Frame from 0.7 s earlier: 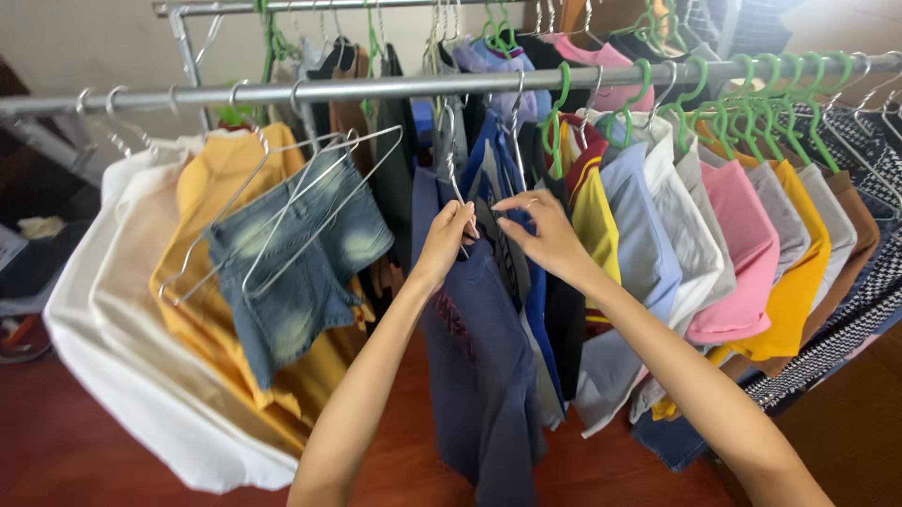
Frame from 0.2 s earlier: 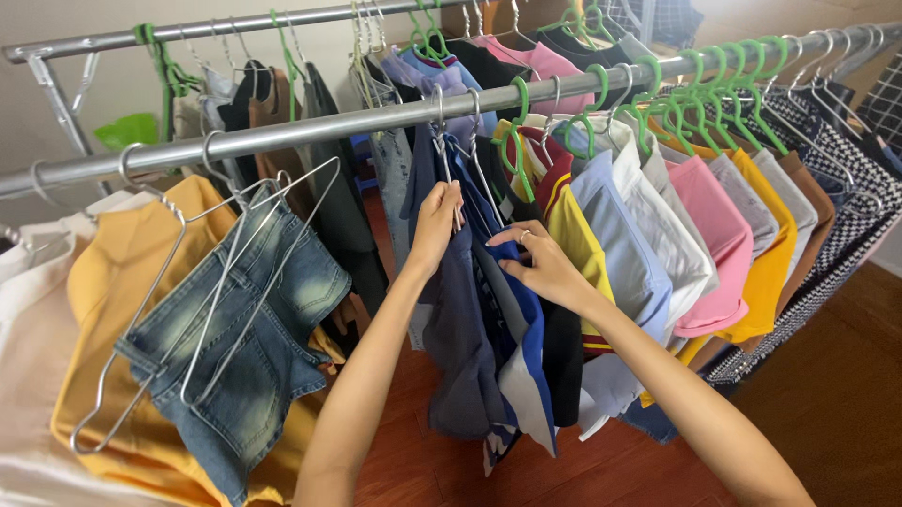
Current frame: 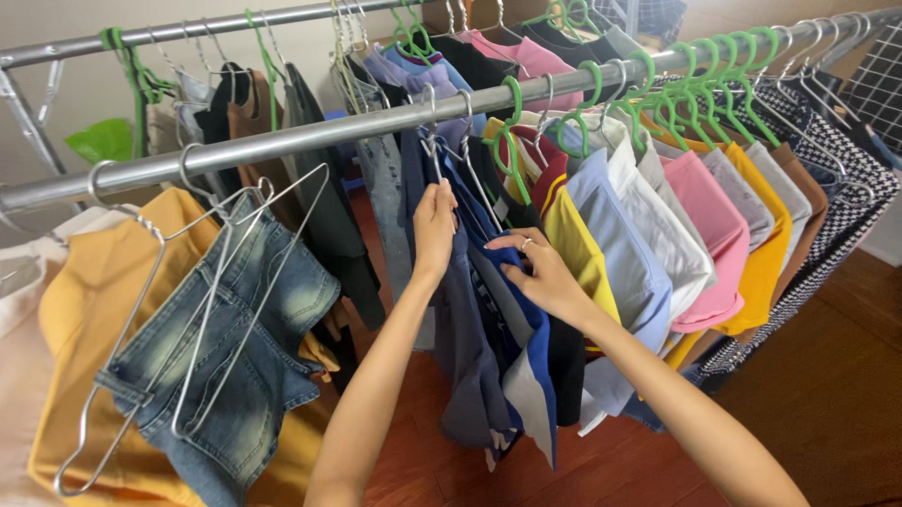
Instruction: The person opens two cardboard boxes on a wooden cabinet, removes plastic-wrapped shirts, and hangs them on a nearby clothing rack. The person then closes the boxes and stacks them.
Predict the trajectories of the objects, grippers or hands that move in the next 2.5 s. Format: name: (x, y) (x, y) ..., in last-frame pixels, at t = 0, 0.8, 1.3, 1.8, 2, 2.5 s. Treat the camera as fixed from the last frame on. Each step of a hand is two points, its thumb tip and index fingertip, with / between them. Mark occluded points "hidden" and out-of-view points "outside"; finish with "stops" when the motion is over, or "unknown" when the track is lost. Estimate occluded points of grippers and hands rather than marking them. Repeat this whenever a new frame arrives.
navy shirt on a wire hanger: (459, 313) (491, 359) (620, 374) hidden hidden hidden
left hand: (444, 184)/(453, 211) (434, 215)/(432, 219) (724, 308)/(718, 306) outside outside outside
right hand: (502, 268)/(489, 243) (672, 263)/(660, 241) outside outside outside outside

